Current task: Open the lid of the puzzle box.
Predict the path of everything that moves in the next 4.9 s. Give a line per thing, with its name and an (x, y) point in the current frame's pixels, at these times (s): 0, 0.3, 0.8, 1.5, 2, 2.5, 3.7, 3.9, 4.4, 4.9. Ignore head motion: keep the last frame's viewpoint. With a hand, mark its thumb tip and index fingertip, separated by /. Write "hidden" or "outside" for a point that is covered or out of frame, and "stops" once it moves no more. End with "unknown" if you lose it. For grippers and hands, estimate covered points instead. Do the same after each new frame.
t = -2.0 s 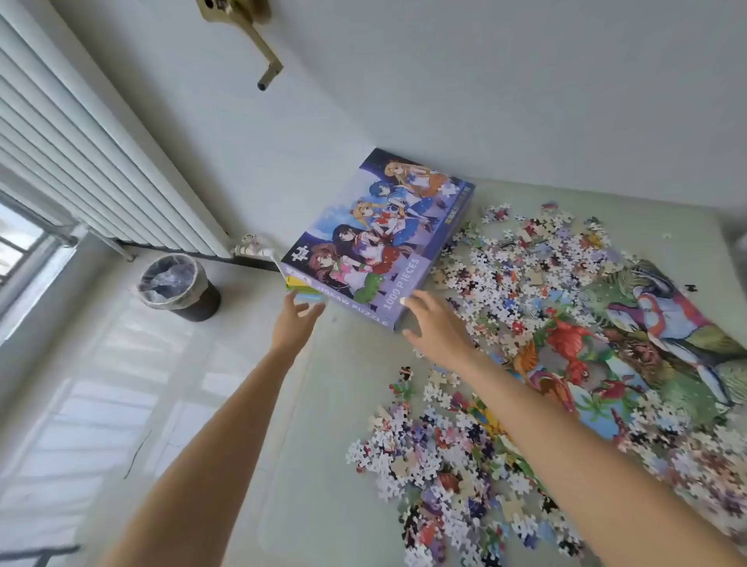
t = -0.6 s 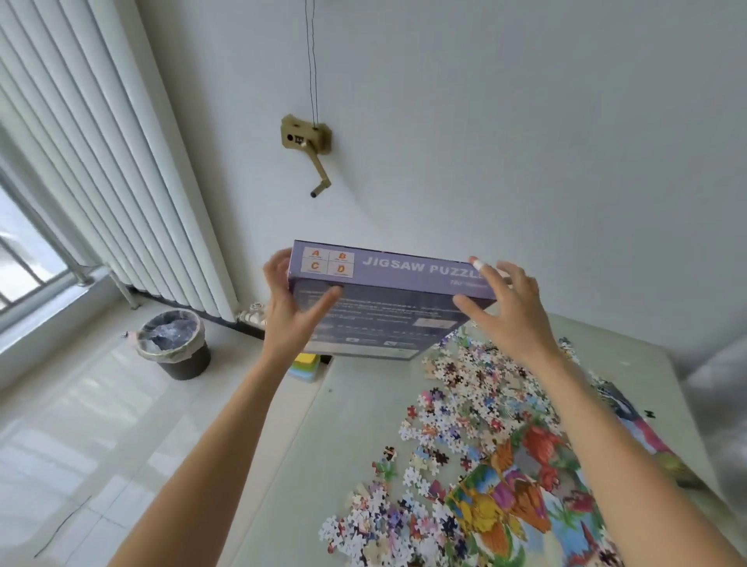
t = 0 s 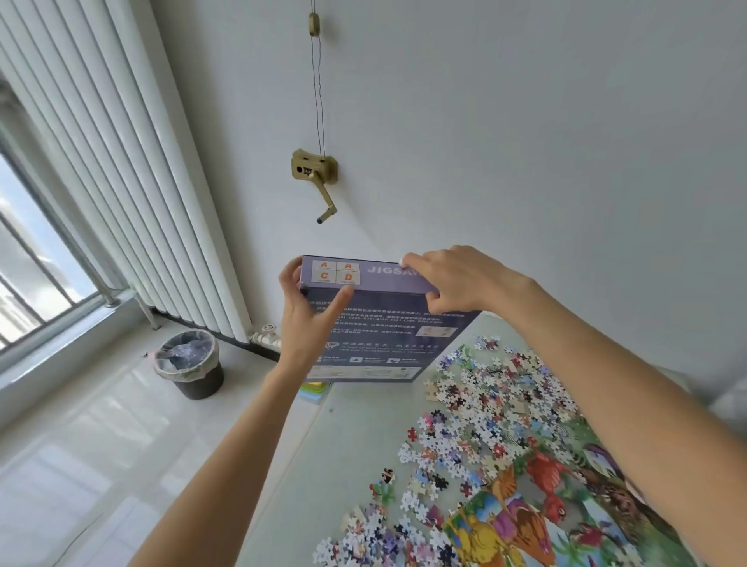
purple jigsaw puzzle box: (383, 318) (380, 317) (384, 316) (373, 308) (365, 326) (361, 325) (364, 330) (364, 328) (360, 325) (360, 325)
left hand: (353, 288)/(310, 260) (351, 285)/(309, 256) (344, 286)/(305, 256) (328, 262)/(296, 246) (275, 268)/(274, 271) (274, 280)/(272, 259) (302, 279)/(248, 243) (302, 278)/(255, 243) (295, 273)/(256, 242) (404, 337)/(408, 332)
right hand: (431, 291)/(409, 264) (431, 281)/(404, 257) (413, 285)/(402, 263) (451, 224)/(465, 224) (467, 235)/(465, 237) (449, 249)/(442, 249) (382, 241)/(382, 239) (388, 241)/(384, 234) (401, 244)/(398, 229) (474, 360)/(467, 354)

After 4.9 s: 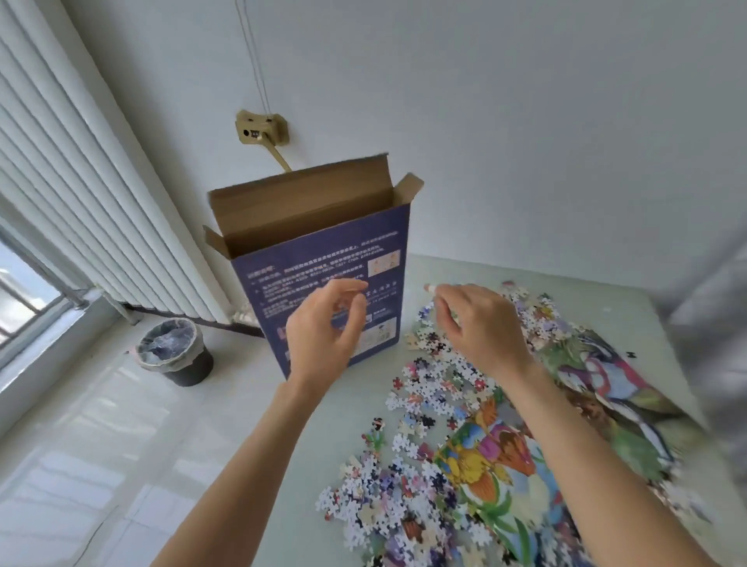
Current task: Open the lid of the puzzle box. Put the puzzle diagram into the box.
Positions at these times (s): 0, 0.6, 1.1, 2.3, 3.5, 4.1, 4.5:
green Ultraman picture sheet: (613, 392) (613, 392) (617, 381) (548, 416) (501, 394) (423, 249) (353, 98)
colorful dinosaur picture sheet: (504, 474) (504, 474) (509, 457) (469, 410) (468, 330) hidden hidden
left hand: (361, 289)/(366, 283) (508, 442)/(476, 401) (483, 441)/(471, 401) (475, 402)/(444, 384) (431, 408)/(434, 402) (285, 260)/(280, 243) (255, 258)/(248, 247)
right hand: (437, 301)/(430, 297) (625, 490)/(636, 471) (593, 441)/(599, 410) (581, 403)/(589, 386) (539, 391)/(541, 396) (493, 230)/(498, 234) (426, 62)/(434, 75)

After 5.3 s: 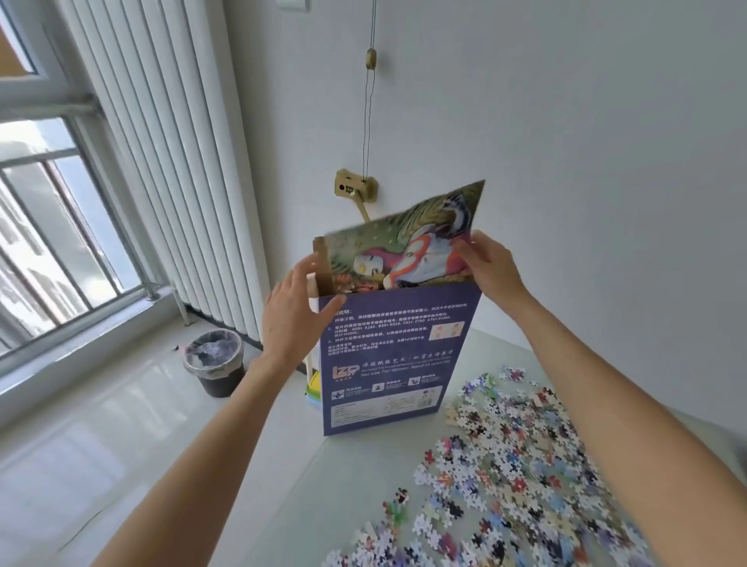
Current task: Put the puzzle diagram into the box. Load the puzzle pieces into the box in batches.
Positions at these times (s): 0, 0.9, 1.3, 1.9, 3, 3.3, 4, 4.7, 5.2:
left hand: (344, 296)/(320, 260) (343, 300)/(334, 274) (351, 297)/(347, 283) (397, 527)/(408, 501) outside outside outside/(471, 551) outside/(471, 513) (491, 538)/(471, 475)
right hand: (455, 238)/(454, 252) (405, 278)/(392, 284) (423, 274)/(414, 271) outside/(476, 565) outside outside outside outside/(557, 535) (521, 551)/(540, 521)

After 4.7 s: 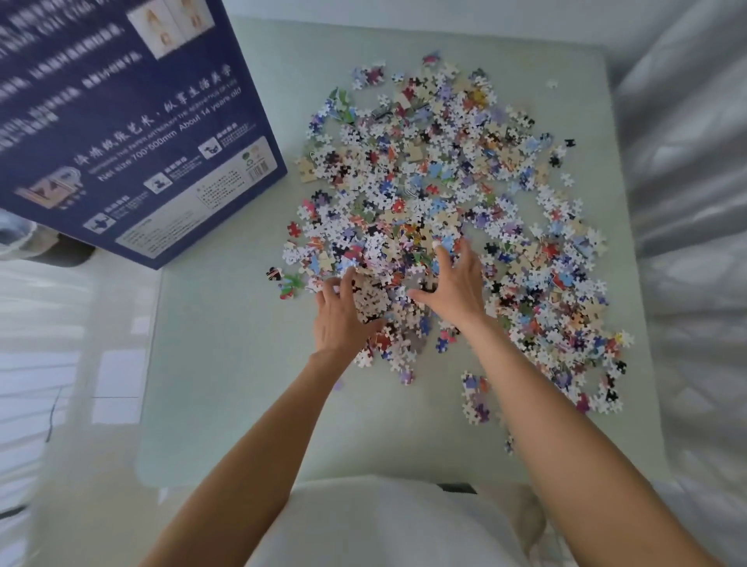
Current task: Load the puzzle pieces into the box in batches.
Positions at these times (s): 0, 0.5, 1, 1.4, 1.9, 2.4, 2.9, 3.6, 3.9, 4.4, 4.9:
handful of puzzle pieces: hidden hidden (357, 269) (344, 273) (333, 298) (343, 311) (324, 300) (64, 44) outside outside hidden
handful of puzzle pieces: hidden (409, 259) (404, 254) (424, 253) (426, 279) (408, 277) (418, 276) (380, 121) outside outside outside
left hand: (386, 317)/(351, 266) (375, 278)/(341, 230) (366, 275)/(357, 254) (345, 275)/(346, 258) (348, 302)/(338, 293) (363, 330)/(341, 289) (336, 306)/(332, 288) (98, 56)/outside outside outside outside
right hand: (408, 288)/(437, 243) (405, 275)/(420, 239) (392, 265)/(408, 245) (415, 258)/(429, 233) (415, 288)/(425, 266) (396, 295)/(416, 257) (411, 279)/(416, 264) (347, 147)/(342, 100) outside outside outside

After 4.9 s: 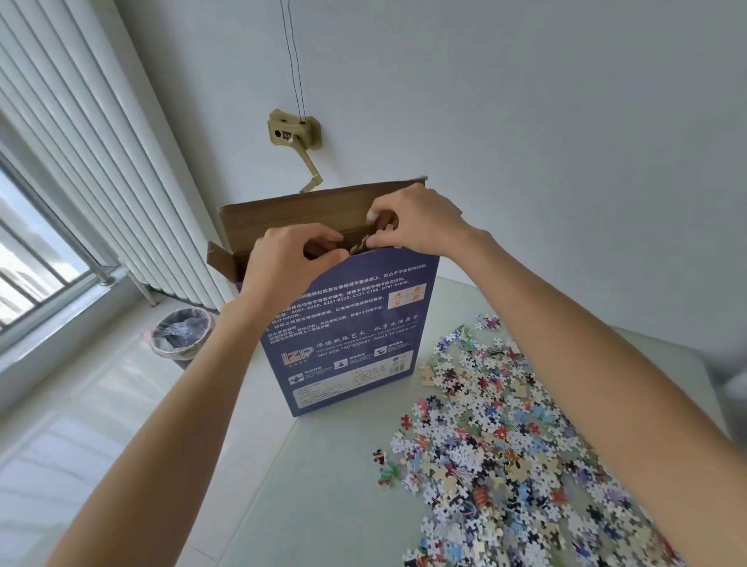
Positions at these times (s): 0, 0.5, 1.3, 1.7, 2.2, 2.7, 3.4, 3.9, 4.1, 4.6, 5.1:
handful of puzzle pieces: hidden hidden hidden (442, 482) (425, 476) (425, 478) (420, 457) (389, 237) (360, 214) (341, 240) hidden
handful of puzzle pieces: hidden hidden hidden (472, 482) (482, 478) (484, 479) (502, 490) (516, 349) (510, 286) (407, 197) (383, 232)
left hand: (345, 248)/(344, 237) (345, 241)/(351, 233) (470, 504)/(460, 436) (450, 503)/(445, 462) (437, 489)/(430, 457) (436, 492)/(430, 464) (432, 468)/(421, 447) (403, 239)/(393, 215) (372, 220)/(365, 195) (362, 241)/(359, 230) (342, 238)/(352, 234)
right hand: (365, 237)/(369, 218) (379, 227)/(381, 223) (514, 509)/(545, 465) (461, 505)/(477, 445) (475, 495)/(480, 450) (476, 493)/(486, 458) (496, 498)/(496, 468) (502, 359)/(507, 340) (492, 292)/(502, 289) (394, 197)/(402, 188) (379, 233)/(371, 225)

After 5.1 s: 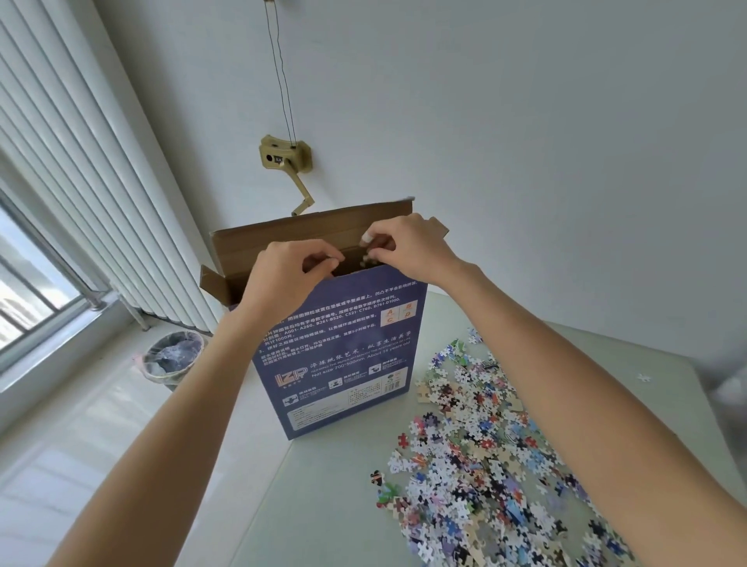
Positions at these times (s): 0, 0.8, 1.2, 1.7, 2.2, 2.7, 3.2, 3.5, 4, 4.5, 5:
handful of puzzle pieces: hidden hidden hidden hidden (433, 495) (440, 505) (439, 496) (426, 487) (429, 435) (345, 257) hidden
handful of puzzle pieces: hidden hidden hidden hidden (476, 505) (498, 526) (486, 522) (491, 516) (521, 492) (521, 321) (374, 232)
left hand: (333, 259)/(343, 254) (430, 442)/(433, 416) (438, 522)/(422, 449) (451, 526)/(441, 471) (444, 516)/(439, 473) (456, 535)/(441, 466) (446, 509)/(445, 478) (432, 492)/(440, 468) (443, 442)/(444, 416) (348, 256)/(354, 244) (346, 279)/(350, 267)
right hand: (369, 252)/(362, 245) (478, 483)/(477, 459) (453, 526)/(470, 467) (452, 518)/(463, 478) (468, 510)/(472, 479) (489, 530)/(504, 497) (477, 532)/(492, 505) (481, 520)/(492, 501) (509, 498)/(514, 468) (506, 329)/(511, 308) (370, 240)/(361, 227)

